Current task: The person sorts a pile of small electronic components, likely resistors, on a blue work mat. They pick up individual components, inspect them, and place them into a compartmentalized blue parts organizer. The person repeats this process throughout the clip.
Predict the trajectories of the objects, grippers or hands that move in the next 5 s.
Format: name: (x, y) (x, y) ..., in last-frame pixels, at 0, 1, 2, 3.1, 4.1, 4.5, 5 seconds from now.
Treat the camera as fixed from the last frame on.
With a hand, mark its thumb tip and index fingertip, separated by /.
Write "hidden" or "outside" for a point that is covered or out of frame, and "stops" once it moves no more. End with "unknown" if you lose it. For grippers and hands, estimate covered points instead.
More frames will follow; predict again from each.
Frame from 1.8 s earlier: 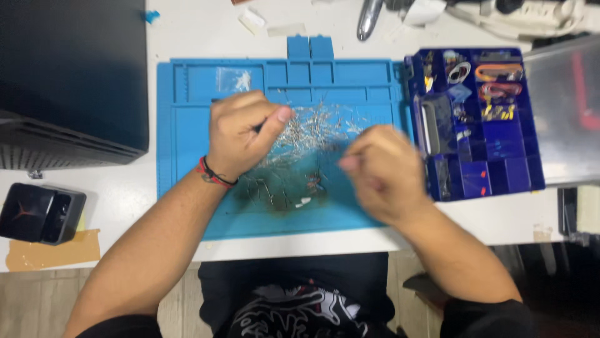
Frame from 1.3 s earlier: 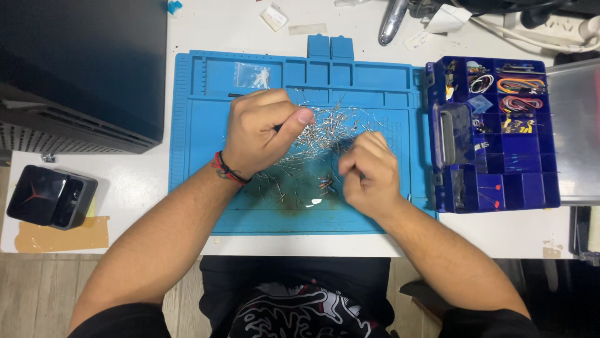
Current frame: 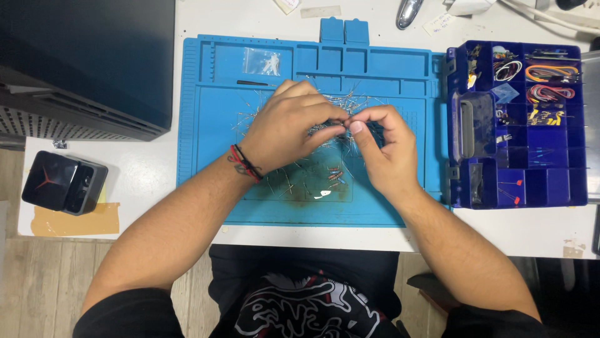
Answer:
small resistor with wire leads: (348, 122) (352, 128) (351, 136) (574, 118) hidden hidden hidden
left hand: (342, 132)/(347, 118) (345, 128)/(349, 128) (347, 135)/(350, 135) (344, 136)/(339, 125) (334, 145)/(333, 141) (344, 144)/(337, 140) (354, 145)/(362, 136)
right hand: (355, 124)/(354, 121) (347, 134)/(357, 129) (352, 137)/(356, 135) (588, 113)/(597, 119) (354, 147)/(353, 144) (370, 132)/(358, 129) (363, 137)/(367, 136)

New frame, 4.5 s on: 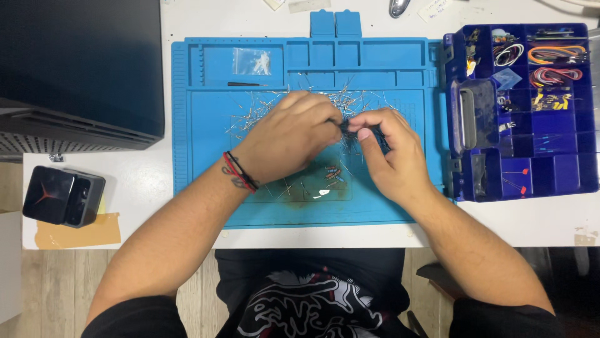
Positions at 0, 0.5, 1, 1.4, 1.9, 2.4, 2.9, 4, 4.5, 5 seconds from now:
small resistor with wire leads: (341, 132) (350, 135) (364, 131) (360, 133) (361, 137) (352, 141) (356, 139) (322, 131) (312, 115) (311, 115)
left hand: (338, 141)/(332, 137) (347, 141)/(355, 131) (355, 155)/(364, 132) (348, 139)/(360, 131) (353, 148)/(360, 139) (346, 142)/(350, 141) (351, 140)/(358, 139) (335, 130)/(333, 137) (329, 118)/(324, 125) (325, 118)/(324, 124)
right hand: (365, 127)/(351, 125) (357, 132)/(360, 131) (367, 132)/(371, 131) (362, 134)/(371, 133) (362, 138)/(369, 136) (358, 140)/(359, 138) (357, 137)/(360, 136) (377, 149)/(380, 144) unknown

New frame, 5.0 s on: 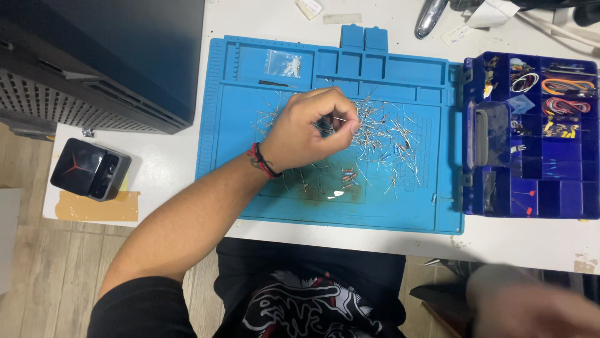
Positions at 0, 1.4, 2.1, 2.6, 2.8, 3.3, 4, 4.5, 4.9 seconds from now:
small resistor with wire leads: (342, 119) (377, 143) (379, 146) (380, 147) (377, 148) (374, 144) (377, 150) stops
left hand: (355, 123)/(354, 128) (372, 144)/(376, 144) (373, 146)/(378, 147) (373, 147)/(376, 147) (373, 147)/(378, 147) (372, 145)/(378, 143) (373, 148)/(373, 150) (373, 152)/(371, 155) (372, 152)/(371, 155)
right hand: (552, 224)/(568, 194) (390, 152)/(382, 143) (385, 151)/(382, 142) (379, 149)/(382, 142) (376, 147)/(382, 146) (376, 144)/(381, 144) (375, 150)/(384, 147) (377, 153)/(379, 153) (382, 153)/(386, 153)

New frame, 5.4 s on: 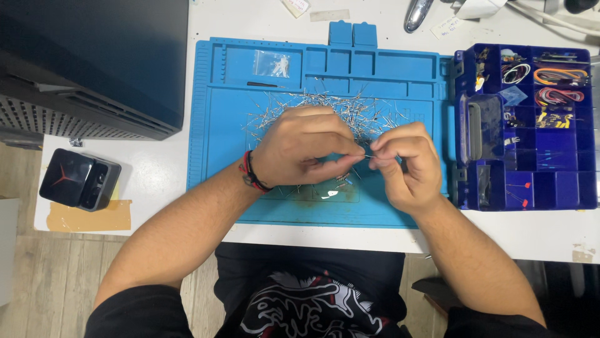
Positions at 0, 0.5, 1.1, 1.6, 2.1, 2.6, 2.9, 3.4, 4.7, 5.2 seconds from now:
small resistor with wire leads: (367, 157) (367, 156) (383, 138) (597, 128) hidden hidden hidden hidden hidden hidden
pile of wire-lead components: (343, 111) (343, 111) (343, 111) (343, 111) (343, 111) (343, 111) (343, 111) (343, 111) (310, 133) (307, 134)
left hand: (362, 154)/(361, 157) (362, 156)/(361, 159) (358, 136)/(360, 138) (360, 138)/(358, 136) (348, 123)/(341, 122) (329, 107)/(298, 130) (331, 103)/(303, 119) (303, 131)/(304, 132) (305, 124)/(296, 118) (285, 119)/(305, 122)
right hand: (379, 152)/(381, 155) (370, 153)/(371, 150) (409, 140)/(412, 141) outside (578, 115)/outside (323, 158)/(327, 119) (335, 143)/(336, 130) (339, 136)/(339, 132) (323, 152)/(322, 126) (326, 157)/(315, 135)

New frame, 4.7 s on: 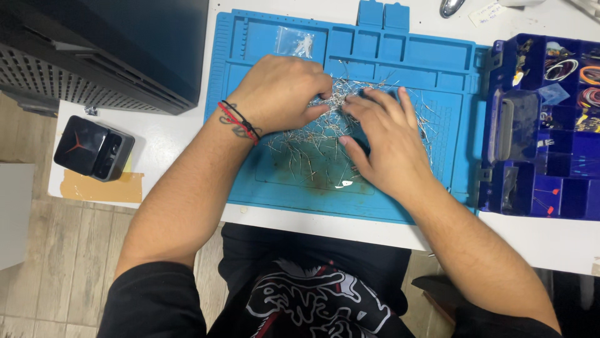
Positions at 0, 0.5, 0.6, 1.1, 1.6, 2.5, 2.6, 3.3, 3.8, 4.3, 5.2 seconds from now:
pile of wire-lead components: (330, 117) (327, 118) (329, 119) (325, 118) (377, 123) stops
small component with wire leads: hidden hidden hidden hidden hidden hidden (345, 80) (357, 80) (372, 120) (490, 123) hidden
left hand: (326, 107)/(317, 100) (305, 101)/(326, 105) (306, 104)/(317, 114) (310, 101)/(320, 99) (343, 77)/(336, 81) (340, 73)/(335, 83) (334, 72)/(334, 77) (346, 72)/(339, 85) (374, 116)/(370, 126) (364, 106)/(371, 106) (342, 93)/(344, 88)
right hand: (344, 139)/(344, 110) (346, 144)/(337, 120) (351, 144)/(334, 137) (340, 152)/(332, 144) (364, 123)/(360, 123) (375, 119)/(369, 117) (383, 115)/(375, 112) (387, 115)/(382, 106) (368, 130)/(373, 119) (503, 124)/(501, 126) (434, 128)/(441, 127)

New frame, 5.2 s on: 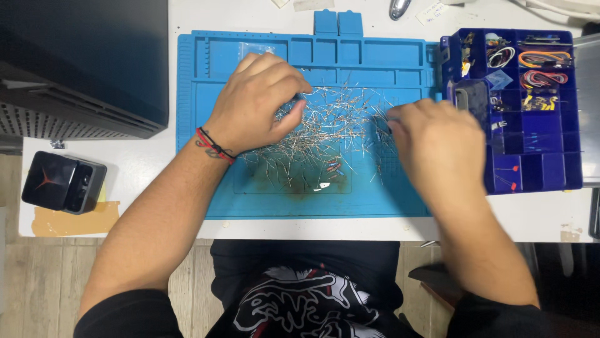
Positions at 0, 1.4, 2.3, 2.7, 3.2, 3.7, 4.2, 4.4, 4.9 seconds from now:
small resistor with wire leads: hidden (370, 108) (358, 100) (337, 118) (365, 129) (514, 167) (534, 141) (525, 122) (533, 129)
left hand: (303, 100)/(304, 95) (311, 108)/(310, 105) (322, 118)/(321, 104) (336, 127)/(333, 120) (335, 133)/(340, 112) (335, 132)/(330, 118) (332, 127)/(326, 117) stops
right hand: (396, 122)/(402, 121) (387, 114)/(376, 109) (367, 105)/(368, 101) (340, 122)/(342, 119) (376, 132)/(375, 130) (525, 172)/(528, 172) (540, 145)/(545, 140) (529, 122)/(533, 120) (540, 131)/(546, 127)

